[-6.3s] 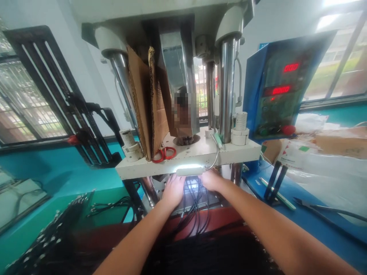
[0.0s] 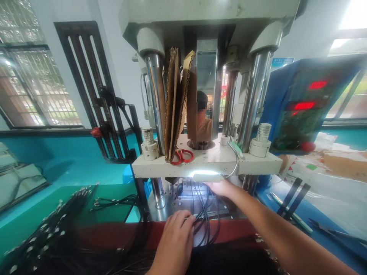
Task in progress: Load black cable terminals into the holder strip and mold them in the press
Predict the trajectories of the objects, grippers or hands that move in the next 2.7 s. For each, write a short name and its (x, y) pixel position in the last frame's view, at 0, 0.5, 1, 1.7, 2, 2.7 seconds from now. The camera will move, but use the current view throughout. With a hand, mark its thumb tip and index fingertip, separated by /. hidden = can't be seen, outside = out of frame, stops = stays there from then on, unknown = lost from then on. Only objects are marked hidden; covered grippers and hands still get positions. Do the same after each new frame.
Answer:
left hand: (191, 229)/(197, 220) (189, 230)/(197, 219) (195, 187)/(200, 184) (201, 185)/(207, 178) (202, 184)/(206, 178) (199, 185)/(199, 185)
right hand: (202, 179)/(200, 176) (200, 183)/(199, 179) (209, 180)/(209, 178) (210, 185)/(209, 187) stops

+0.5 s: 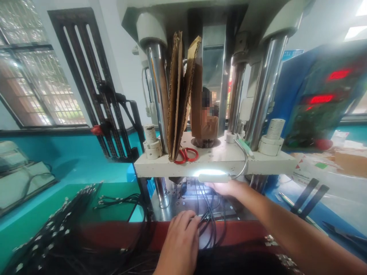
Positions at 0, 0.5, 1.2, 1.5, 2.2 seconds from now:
left hand: (194, 232)/(202, 220) (200, 187)/(204, 184) (205, 185)/(212, 177) (206, 183)/(211, 177) (204, 185)/(203, 184)
right hand: (204, 182)/(204, 178) (214, 180)/(214, 177) (215, 185)/(214, 186) stops

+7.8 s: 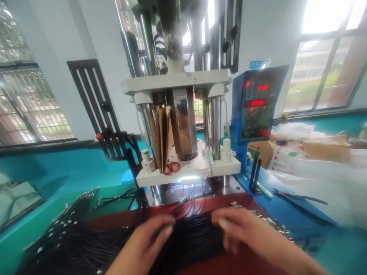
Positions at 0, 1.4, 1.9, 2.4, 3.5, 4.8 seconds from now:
right hand: (227, 223)/(224, 218) (201, 216)/(201, 217) (197, 211)/(206, 221) (196, 211)/(201, 213) (194, 218)/(195, 216) (196, 211)/(195, 214)

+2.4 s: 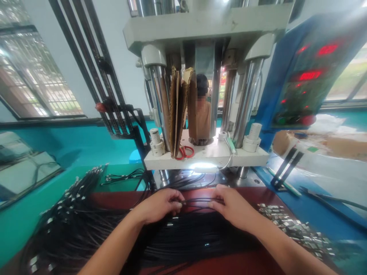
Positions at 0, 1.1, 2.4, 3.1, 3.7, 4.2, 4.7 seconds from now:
bunch of black cables with metal terminals: (196, 202) (197, 206) (195, 203) (193, 198) (204, 211) (215, 226) (229, 221)
left hand: (182, 206)/(184, 206) (187, 217)/(187, 213) (185, 217)/(184, 213) (185, 204)/(181, 204) (190, 268)/(195, 260) (233, 239)/(232, 226) (241, 233)/(237, 222)
right hand: (210, 202)/(216, 206) (208, 210)/(208, 208) (211, 203)/(209, 206) (209, 205)/(207, 201) unknown

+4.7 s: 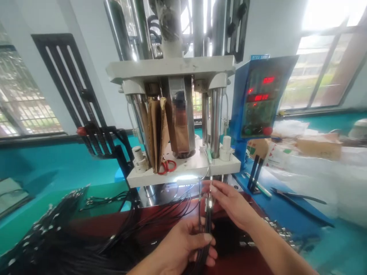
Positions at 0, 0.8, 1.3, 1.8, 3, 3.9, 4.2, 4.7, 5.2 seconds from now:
bunch of black cables with metal terminals: (205, 229) (202, 219) (204, 220) (209, 225) (202, 217) (197, 214) (204, 219) (207, 218) (207, 219)
left hand: (214, 239)/(213, 229) (208, 227)/(209, 220) (202, 222)/(208, 220) (213, 239)/(214, 225) (207, 230)/(206, 216) (202, 229)/(201, 220) (209, 238)/(203, 228) (212, 231)/(207, 226) (211, 233)/(209, 226)
right hand: (211, 189)/(205, 184) (209, 194)/(206, 188) (211, 192)/(211, 185) (220, 185)/(219, 181) (205, 207)/(204, 210) (210, 196)/(209, 204) (216, 192)/(212, 193) (215, 198)/(214, 196) (215, 194)/(214, 198)

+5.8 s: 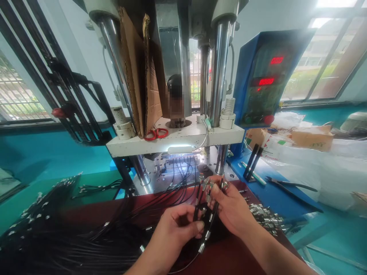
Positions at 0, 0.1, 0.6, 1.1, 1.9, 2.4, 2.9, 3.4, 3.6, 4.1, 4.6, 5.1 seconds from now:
bunch of black cables with metal terminals: (206, 211) (206, 210) (208, 212) (210, 213) (205, 224) (168, 229) (174, 222) (181, 207) (187, 206) (186, 211) (198, 221) (204, 224)
left hand: (207, 223)/(205, 222) (207, 223)/(205, 219) (208, 228)/(207, 215) (209, 227)/(209, 212) (204, 237)/(203, 245) (179, 258)/(184, 261) outside/(187, 243) (186, 221)/(187, 215) (193, 231)/(190, 233) (200, 241)/(202, 235) (211, 232)/(217, 231) (214, 220)/(214, 214)
right hand: (212, 185)/(210, 182) (212, 185)/(209, 182) (211, 187)/(207, 181) (207, 189)/(204, 189) (192, 208)/(191, 205) (131, 212)/(143, 194) (157, 173)/(165, 180) (179, 172)/(182, 176) (181, 170)/(182, 173) (172, 178)/(173, 179) (196, 179)/(192, 174) (205, 181)/(203, 190)

